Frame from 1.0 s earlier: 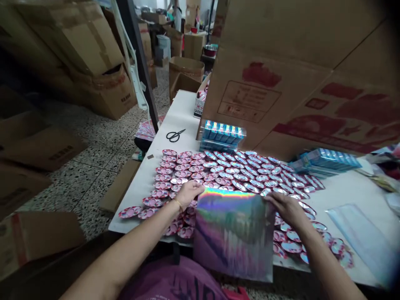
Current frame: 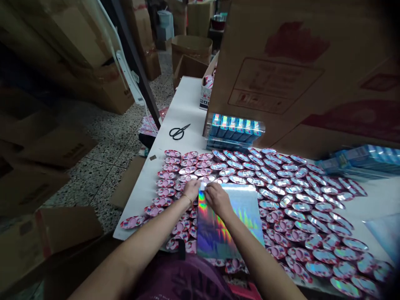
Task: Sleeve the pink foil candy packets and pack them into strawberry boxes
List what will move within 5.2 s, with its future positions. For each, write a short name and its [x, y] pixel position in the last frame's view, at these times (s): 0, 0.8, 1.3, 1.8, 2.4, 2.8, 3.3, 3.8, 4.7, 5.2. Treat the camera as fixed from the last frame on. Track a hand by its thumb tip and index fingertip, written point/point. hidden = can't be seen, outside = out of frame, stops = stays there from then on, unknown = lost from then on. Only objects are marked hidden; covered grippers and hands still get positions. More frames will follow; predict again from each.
holographic sticker sheet: [227, 223] [214, 216] [214, 216] [218, 220] [217, 218] [216, 216] [215, 217] [215, 217] [216, 223] [214, 221]
holographic sticker strip: [202, 188] [204, 157] stops
holographic sticker strip: hidden hidden hidden hidden [204, 184] [201, 185] [204, 169] [203, 164] stops
left hand: [202, 183]/[201, 187] [199, 158]/[199, 160] [199, 158]/[198, 159] [196, 183]/[197, 183] [198, 178]/[197, 179] [197, 178]/[198, 179] [199, 165]/[199, 171] [198, 165]/[197, 168] [199, 182]/[198, 182] [196, 174]/[197, 176]
right hand: [208, 191]/[205, 193] [210, 153]/[211, 157] [212, 154]/[212, 156] [203, 185]/[201, 181] [206, 182]/[204, 182] [204, 185]/[202, 186] [212, 167]/[212, 170] [211, 161]/[210, 164] [208, 187]/[206, 182] [210, 174]/[209, 178]

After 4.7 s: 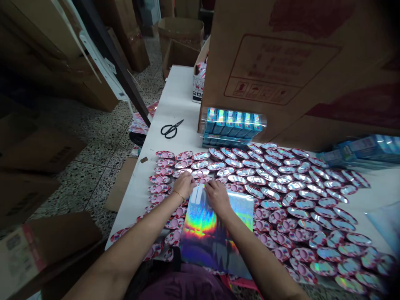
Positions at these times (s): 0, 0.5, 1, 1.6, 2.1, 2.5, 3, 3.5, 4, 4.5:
holographic sticker sheet: [216, 230] [214, 229] [210, 224] [210, 224] [213, 229] [213, 227] [209, 226] [209, 226] [209, 226] [214, 231]
holographic sticker strip: hidden [203, 182] [186, 162] [184, 156] stops
holographic sticker strip: hidden hidden hidden hidden hidden [207, 191] [180, 171] [163, 154] stops
left hand: [195, 185]/[194, 185] [192, 176]/[194, 179] [180, 163]/[180, 167] [176, 159]/[176, 159] [197, 183]/[196, 183] [196, 181]/[196, 181] [174, 170]/[175, 173] [157, 153]/[156, 150] [157, 155]/[158, 151] [199, 189]/[196, 186]
right hand: [206, 190]/[203, 184] [207, 178]/[206, 182] [192, 158]/[193, 160] [194, 150]/[195, 149] [209, 189]/[206, 185] [210, 187]/[209, 190] [187, 167]/[188, 169] [171, 152]/[171, 155] [190, 156]/[189, 154] [212, 194]/[210, 189]

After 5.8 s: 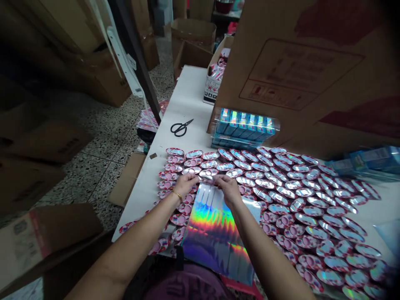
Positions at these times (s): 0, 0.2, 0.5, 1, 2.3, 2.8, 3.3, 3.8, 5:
holographic sticker strip: [207, 178] [194, 170] [193, 162] stops
holographic sticker strip: hidden hidden hidden hidden hidden hidden [231, 205] [216, 184] [208, 173]
left hand: [201, 179]/[200, 181] [188, 169]/[188, 172] [188, 163]/[187, 165] [198, 177]/[199, 171] [212, 190]/[210, 189] [213, 189]/[211, 189] [213, 191]/[212, 188] [210, 183]/[208, 187] [201, 174]/[201, 171]
right hand: [214, 176]/[213, 179] [203, 165]/[202, 167] [201, 159]/[201, 161] [230, 168]/[225, 166] [227, 198]/[224, 190] [226, 198]/[223, 190] [236, 201]/[234, 205] [222, 181]/[222, 184] [216, 169]/[215, 172]

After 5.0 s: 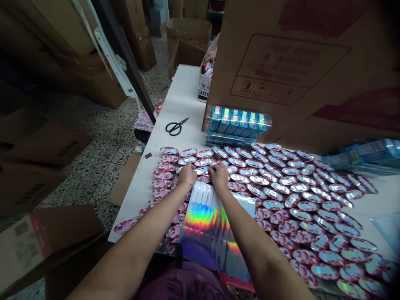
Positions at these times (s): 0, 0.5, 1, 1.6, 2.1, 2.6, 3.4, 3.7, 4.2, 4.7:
holographic sticker sheet: [216, 229] [218, 229] [220, 233] [216, 232] [216, 232] [216, 232] [220, 232] [224, 239] [217, 229] [217, 229]
holographic sticker strip: hidden hidden hidden [205, 182] [185, 169] stops
holographic sticker strip: hidden hidden hidden hidden hidden hidden hidden [237, 208] [202, 188] [167, 166]
left hand: [195, 172]/[195, 169] [214, 191]/[214, 184] [215, 192]/[214, 190] [201, 185]/[199, 188] [180, 168]/[179, 172] [193, 179]/[192, 172] [212, 192]/[210, 188] [212, 192]/[213, 187] [195, 190]/[194, 187] [162, 164]/[158, 160]
right hand: [210, 167]/[209, 169] [233, 185]/[229, 182] [230, 203]/[227, 203] [214, 180]/[215, 183] [193, 165]/[193, 168] [226, 173]/[222, 170] [235, 202]/[230, 200] [245, 203]/[244, 207] [209, 185]/[210, 187] [175, 164]/[175, 167]

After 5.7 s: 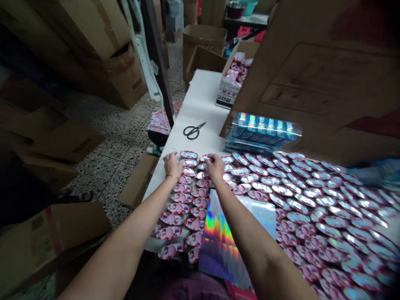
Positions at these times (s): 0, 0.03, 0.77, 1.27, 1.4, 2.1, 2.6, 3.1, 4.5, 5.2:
holographic sticker strip: hidden hidden hidden hidden [263, 216] [208, 186] [186, 171] hidden [186, 170] [186, 170]
holographic sticker strip: hidden hidden hidden hidden hidden hidden hidden hidden [276, 214] [223, 193]
left hand: [183, 161]/[180, 155] [185, 161]/[182, 155] [234, 202]/[232, 194] [234, 202]/[232, 194] [234, 203]/[232, 194] [202, 187]/[202, 189] [181, 167]/[178, 169] [187, 171]/[187, 166] [234, 198]/[236, 195] [222, 204]/[217, 197]
right hand: [210, 160]/[209, 160] [215, 160]/[214, 160] [258, 208]/[254, 205] [257, 210]/[252, 206] [266, 212]/[262, 212] [219, 184]/[218, 183] [195, 172]/[192, 174] [220, 180]/[216, 176] [281, 208]/[278, 214] [230, 190]/[229, 191]

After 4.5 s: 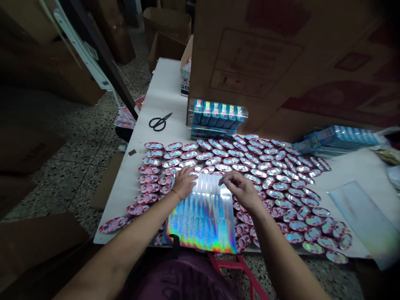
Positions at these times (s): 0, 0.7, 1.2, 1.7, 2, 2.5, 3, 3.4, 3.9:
holographic sticker strip: [222, 187] [181, 177] [174, 182] [170, 183] [168, 186] [148, 172] stops
left hand: [197, 181]/[199, 178] [181, 187]/[179, 182] [165, 190]/[167, 180] [158, 184]/[165, 182] [162, 185]/[166, 185] [140, 171]/[140, 173] [140, 171]/[135, 168] [188, 182]/[189, 171] [201, 177]/[199, 177]
right hand: [225, 181]/[223, 186] [184, 173]/[186, 175] [181, 181]/[183, 183] [178, 186]/[180, 188] [172, 189]/[174, 191] [157, 173]/[157, 177] [159, 170]/[160, 168] [220, 175]/[218, 171] [231, 182]/[228, 176]

